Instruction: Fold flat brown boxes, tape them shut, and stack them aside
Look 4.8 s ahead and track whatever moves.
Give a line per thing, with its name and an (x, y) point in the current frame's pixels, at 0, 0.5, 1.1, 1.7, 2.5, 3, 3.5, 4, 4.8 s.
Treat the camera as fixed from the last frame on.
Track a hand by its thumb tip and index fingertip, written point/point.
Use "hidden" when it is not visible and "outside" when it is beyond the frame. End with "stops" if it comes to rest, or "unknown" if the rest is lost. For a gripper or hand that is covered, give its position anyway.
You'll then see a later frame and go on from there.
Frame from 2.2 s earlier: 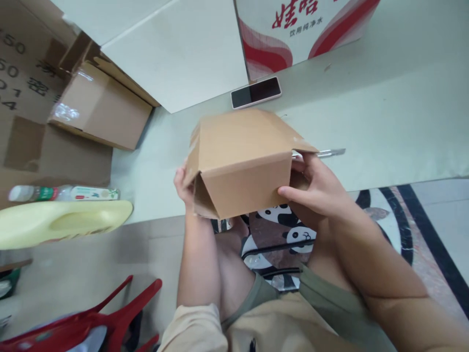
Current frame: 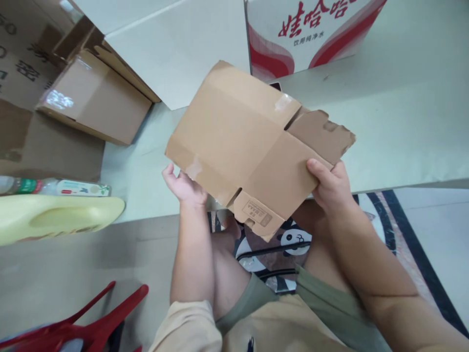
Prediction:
brown cardboard box: (249, 152) (382, 101) (401, 41) stops
brown cardboard box: (97, 100) (97, 100) (97, 100) (97, 100) (120, 109) (205, 114) (258, 166) (256, 176) (237, 173)
left hand: (173, 157)/(190, 150) (187, 153)/(197, 153) (193, 148)/(197, 153) (161, 166)/(161, 170) (129, 180)/(133, 200) (102, 184)/(130, 188) (144, 166)/(182, 159) (196, 152)/(193, 139) (185, 147)/(188, 142)
right hand: (307, 160)/(301, 154) (440, 154)/(468, 157) (438, 27)/(436, 16) (295, 113)/(279, 110) (69, 122)/(81, 110) (185, 126)/(195, 122) (263, 173)/(268, 146) (284, 186)/(266, 174) (280, 182)/(284, 153)

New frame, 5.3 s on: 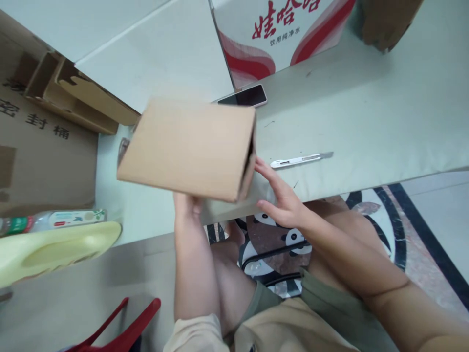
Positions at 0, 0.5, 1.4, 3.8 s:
brown cardboard box: (192, 149) (243, 134) (213, 171) (213, 176)
white utility knife: (300, 159) (300, 159) (302, 160) (345, 144)
right hand: (257, 204)/(252, 166) (275, 191)/(271, 154) (280, 174)/(267, 161) (300, 179)/(287, 178)

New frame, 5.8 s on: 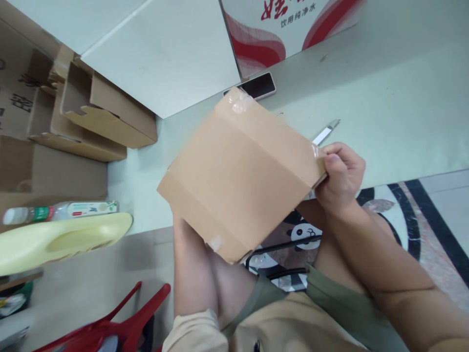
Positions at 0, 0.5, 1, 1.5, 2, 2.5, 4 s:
brown cardboard box: (242, 176) (242, 147) (286, 227) outside outside outside outside
brown cardboard box: (111, 108) (111, 108) (111, 108) (111, 108) (111, 108) (111, 108) (207, 157)
left hand: (185, 168)/(190, 167) (181, 173)/(190, 164) (229, 202)/(238, 183) (207, 184)/(209, 174) (210, 172)/(214, 164) (204, 174)/(209, 167) (106, 214)/(117, 187)
right hand: (325, 154)/(314, 165) (317, 160)/(294, 140) (407, 208)/(399, 202) outside outside outside (209, 176)/(229, 169)

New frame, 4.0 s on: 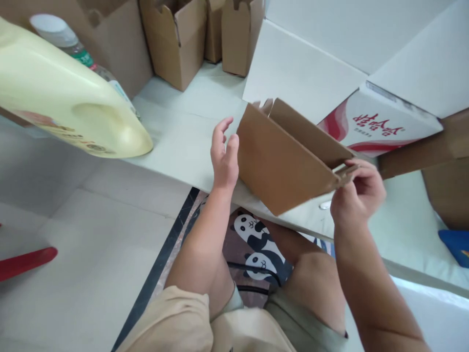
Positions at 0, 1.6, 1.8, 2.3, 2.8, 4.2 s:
brown cardboard box: (289, 156) (295, 175) (288, 171) (290, 151) (306, 143) (323, 186)
white utility knife: (342, 199) (342, 199) (342, 199) (342, 199) (342, 199) (414, 234)
left hand: (235, 135)/(233, 120) (280, 151)/(282, 148) (274, 148)/(273, 145) unknown
right hand: (341, 173)/(342, 178) (331, 207)/(327, 194) (332, 208)/(337, 184) (324, 207)/(329, 176) (370, 217)/(363, 186) (415, 242)/(418, 235)

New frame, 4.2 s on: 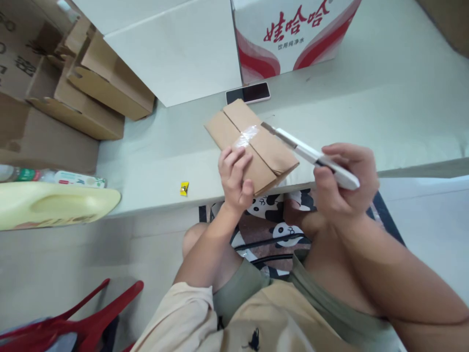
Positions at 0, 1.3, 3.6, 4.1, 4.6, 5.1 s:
brown cardboard box: (251, 147) (244, 148) hidden (274, 195) (248, 123) (267, 134)
white utility knife: (311, 156) hidden (289, 131) stops

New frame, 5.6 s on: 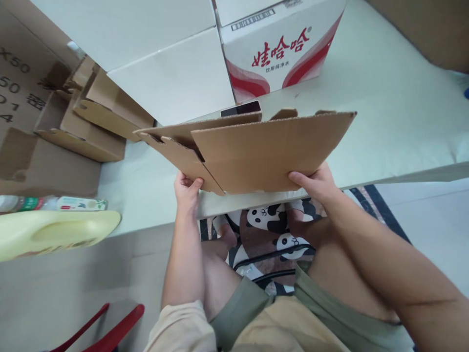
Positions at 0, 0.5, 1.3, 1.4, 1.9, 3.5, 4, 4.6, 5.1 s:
brown cardboard box: (249, 152) (291, 121) outside (344, 40) stops
brown cardboard box: (116, 106) (116, 106) (116, 106) (116, 106) (116, 106) (195, 148) (232, 155) (238, 162) (226, 163)
left hand: (202, 179)/(194, 167) (172, 167)/(181, 172) (171, 170)/(176, 174) (170, 169)/(175, 173) (155, 179)/(162, 183) (108, 195)/(112, 190) (141, 171)/(166, 164) (193, 152)/(186, 142) (176, 154)/(179, 149)
right hand: (285, 175)/(289, 168) (327, 157)/(325, 154) (358, 65)/(387, 28) (348, 71)/(372, 37) (306, 123)/(307, 103) (185, 149)/(187, 146) unknown

